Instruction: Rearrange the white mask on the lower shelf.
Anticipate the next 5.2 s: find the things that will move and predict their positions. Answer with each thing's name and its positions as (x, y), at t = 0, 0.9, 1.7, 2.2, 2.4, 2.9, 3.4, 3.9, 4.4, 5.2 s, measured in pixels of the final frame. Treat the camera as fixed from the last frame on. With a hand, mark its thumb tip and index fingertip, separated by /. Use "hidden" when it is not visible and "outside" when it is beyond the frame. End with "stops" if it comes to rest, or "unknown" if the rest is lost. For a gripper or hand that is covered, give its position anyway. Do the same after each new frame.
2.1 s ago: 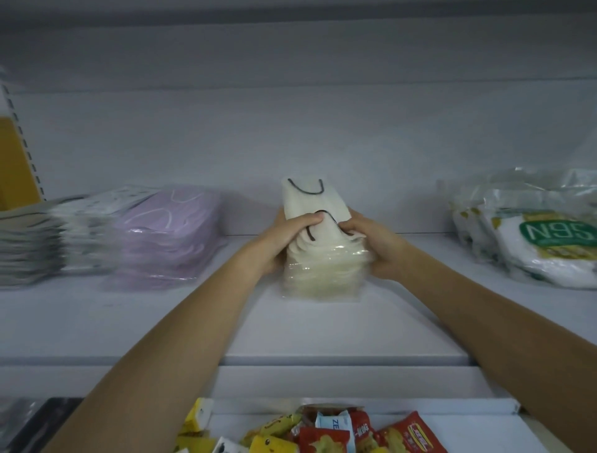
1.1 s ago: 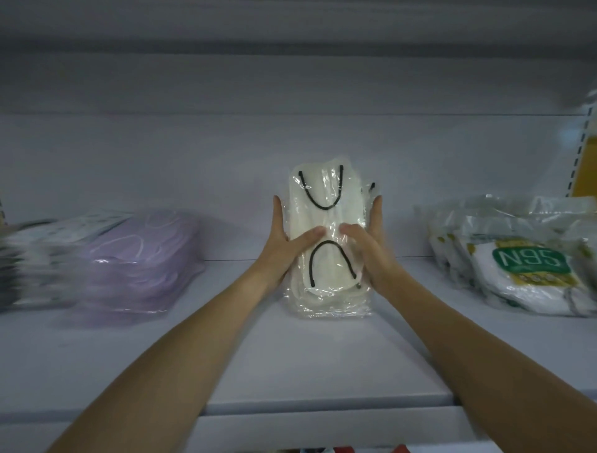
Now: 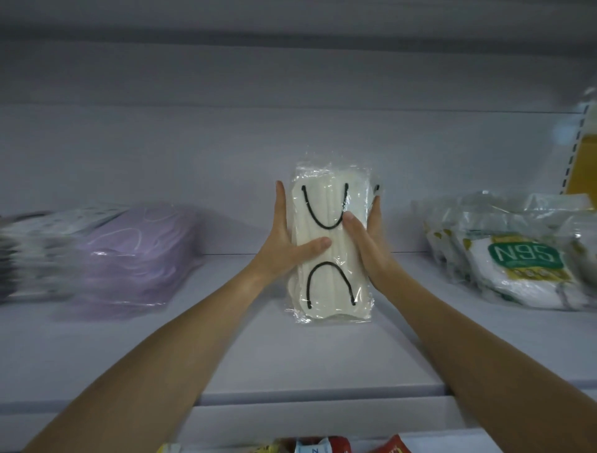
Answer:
stack of wrapped white masks: (331, 243) (338, 235) (374, 247) (379, 254) (380, 252) stops
left hand: (331, 243)/(281, 181) (342, 236)/(303, 191) (352, 243)/(285, 210) (346, 261)/(370, 196) (350, 264)/(360, 213) (348, 261)/(356, 193) (367, 250)/(360, 205) (369, 250)/(349, 213) (370, 256)/(353, 222) (354, 259)/(313, 194)
right hand: (340, 212)/(363, 187) (348, 208)/(371, 185) (362, 241)/(362, 195) (394, 260)/(384, 207) (393, 261)/(382, 209) (389, 251)/(386, 193) (387, 250)/(392, 201) (392, 252)/(387, 213) (394, 254)/(393, 229) (397, 254)/(393, 210)

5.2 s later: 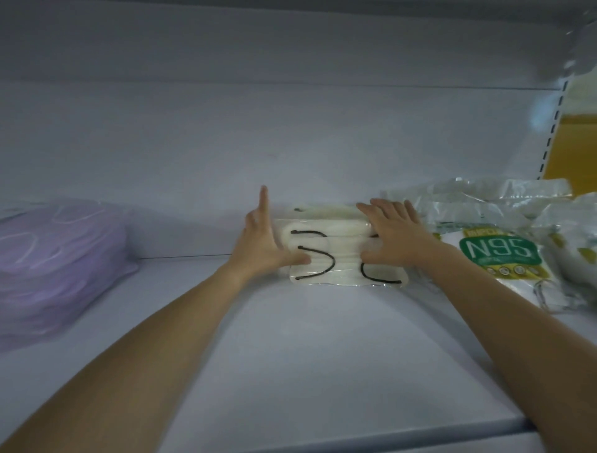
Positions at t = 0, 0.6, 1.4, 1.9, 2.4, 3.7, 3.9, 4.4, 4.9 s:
stack of wrapped white masks: (342, 247) (346, 245) (349, 253) (344, 258) (346, 262) (350, 254) (349, 255) (352, 260) (346, 252)
left hand: (311, 259)/(263, 185) (321, 261)/(269, 203) (311, 255)/(266, 204) (308, 269)/(259, 200) (306, 274)/(258, 204) (310, 260)/(263, 197) (310, 264)/(263, 199) (310, 264)/(263, 202) (311, 258)/(260, 205)
right hand: (361, 252)/(356, 201) (362, 250)/(363, 197) (346, 226)/(361, 183) (319, 207)/(317, 193) (307, 217)/(301, 204) (335, 217)/(333, 185) (317, 207)/(320, 187) (313, 205)/(314, 202) (348, 252)/(354, 202)

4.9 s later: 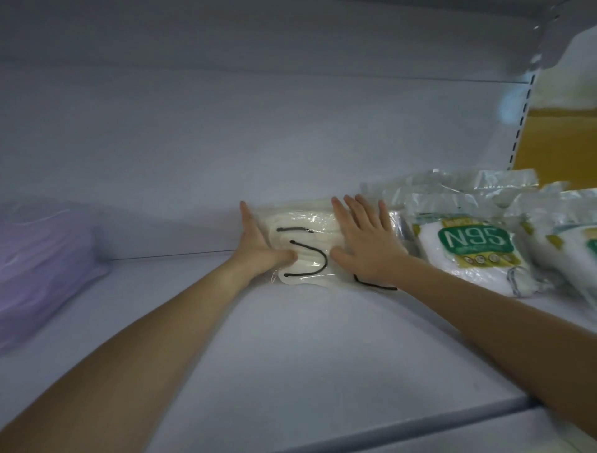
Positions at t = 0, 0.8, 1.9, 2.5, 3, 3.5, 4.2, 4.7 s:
stack of wrapped white masks: (328, 246) (334, 264) (328, 246) (330, 249) (338, 244) (334, 243) (318, 246) (322, 246)
left hand: (293, 254)/(239, 201) (303, 262)/(277, 186) (297, 237)/(293, 208) (286, 245)/(309, 210) (316, 276)/(334, 223) (319, 271)/(324, 212) (292, 238)/(232, 210) (302, 252)/(262, 202)
right hand: (330, 247)/(335, 196) (313, 248)/(312, 199) (342, 237)/(341, 209) (355, 240)/(338, 197) (358, 227)/(346, 190) (351, 245)/(333, 208) (351, 236)/(336, 199) (347, 230)/(334, 197)

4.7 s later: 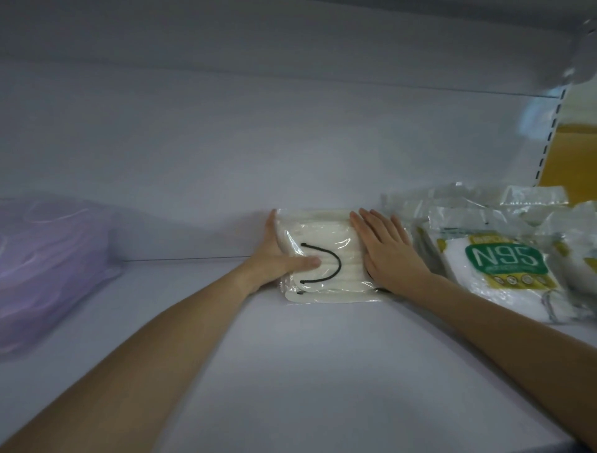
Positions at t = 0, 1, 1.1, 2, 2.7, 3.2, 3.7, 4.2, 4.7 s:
stack of wrapped white masks: (340, 257) (351, 267) (351, 268) (358, 287) (359, 298) (364, 301) (359, 302) (362, 298) (364, 306)
left hand: (320, 262)/(279, 208) (311, 254)/(292, 221) (311, 255)/(290, 221) (314, 244)/(291, 224) (313, 243)/(316, 236) (317, 270)/(328, 237) (318, 256)/(318, 247) (311, 263)/(309, 234) (312, 268)/(288, 229)
right hand: (367, 241)/(354, 206) (343, 223)/(344, 187) (334, 226)/(339, 196) (323, 229)/(329, 204) (324, 222)/(330, 195) (325, 224)/(330, 209) (327, 212)/(329, 202) (341, 176)/(338, 177) (329, 253)/(333, 226)

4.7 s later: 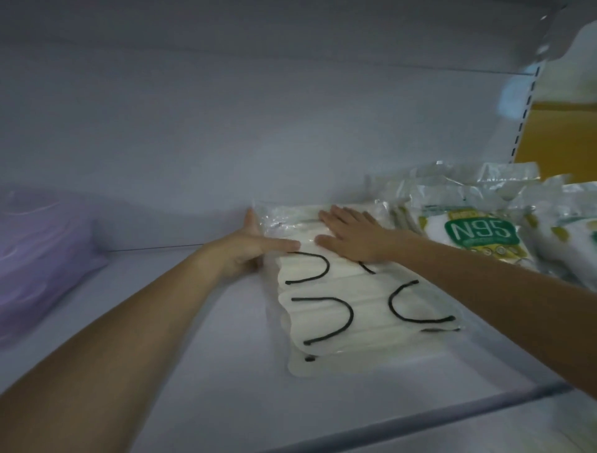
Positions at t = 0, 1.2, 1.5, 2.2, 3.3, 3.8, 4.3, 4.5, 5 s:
stack of wrapped white masks: (351, 283) (352, 296) (355, 299) (364, 306) (376, 302) (371, 300) (366, 309) (375, 314) (375, 312)
single wrapped white mask: hidden hidden hidden hidden hidden hidden (372, 317) (378, 319) (383, 324)
left hand: (300, 249)/(275, 212) (282, 231)/(263, 208) (281, 231)/(267, 239) (339, 251)/(324, 249) (350, 300)/(332, 271) (358, 297)/(336, 265) (350, 302)/(328, 279) (349, 318)/(339, 265) (357, 351)/(338, 307)
right hand: (316, 235)/(319, 208) (306, 227)/(317, 205) (310, 228)/(327, 208) (329, 243)/(329, 234) (388, 297)/(381, 273) (353, 251)/(350, 248) (353, 306)/(344, 262) (366, 316)/(361, 272) (386, 336)/(370, 299)

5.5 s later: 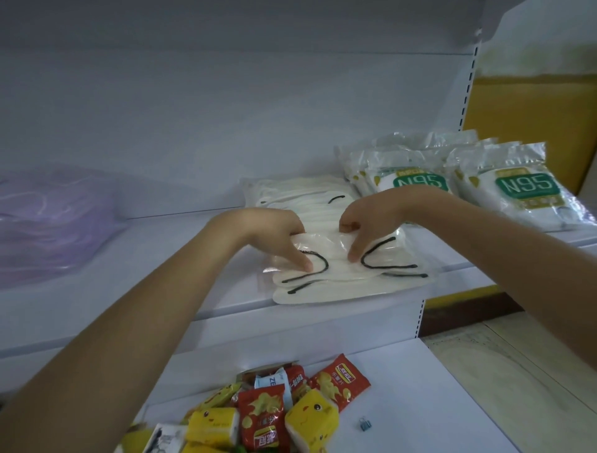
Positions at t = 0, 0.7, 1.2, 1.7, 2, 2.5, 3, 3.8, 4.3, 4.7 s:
stack of wrapped white masks: (323, 226) (323, 226) (323, 226) (315, 215) (316, 217) (317, 223) (329, 227) (332, 237) stops
single wrapped white mask: (343, 256) (335, 225) (351, 174) (338, 228) (340, 241) (341, 251) (355, 255) stops
left hand: (313, 267)/(291, 253) (249, 223)/(261, 230) (234, 215)/(240, 207) (250, 222)/(255, 218) (269, 211)/(271, 221) (299, 242)/(293, 229) (296, 205)/(285, 191) (270, 185)/(251, 182) (280, 193)/(267, 185) (282, 198)/(277, 191)
right hand: (344, 259)/(354, 243) (339, 223)/(346, 214) (350, 170)/(357, 170) (332, 232)/(321, 201) (325, 240)/(313, 217) (338, 262)/(316, 231) (320, 193)/(312, 176) (317, 191)/(316, 183) (318, 196)/(316, 185) (316, 196)/(313, 186)

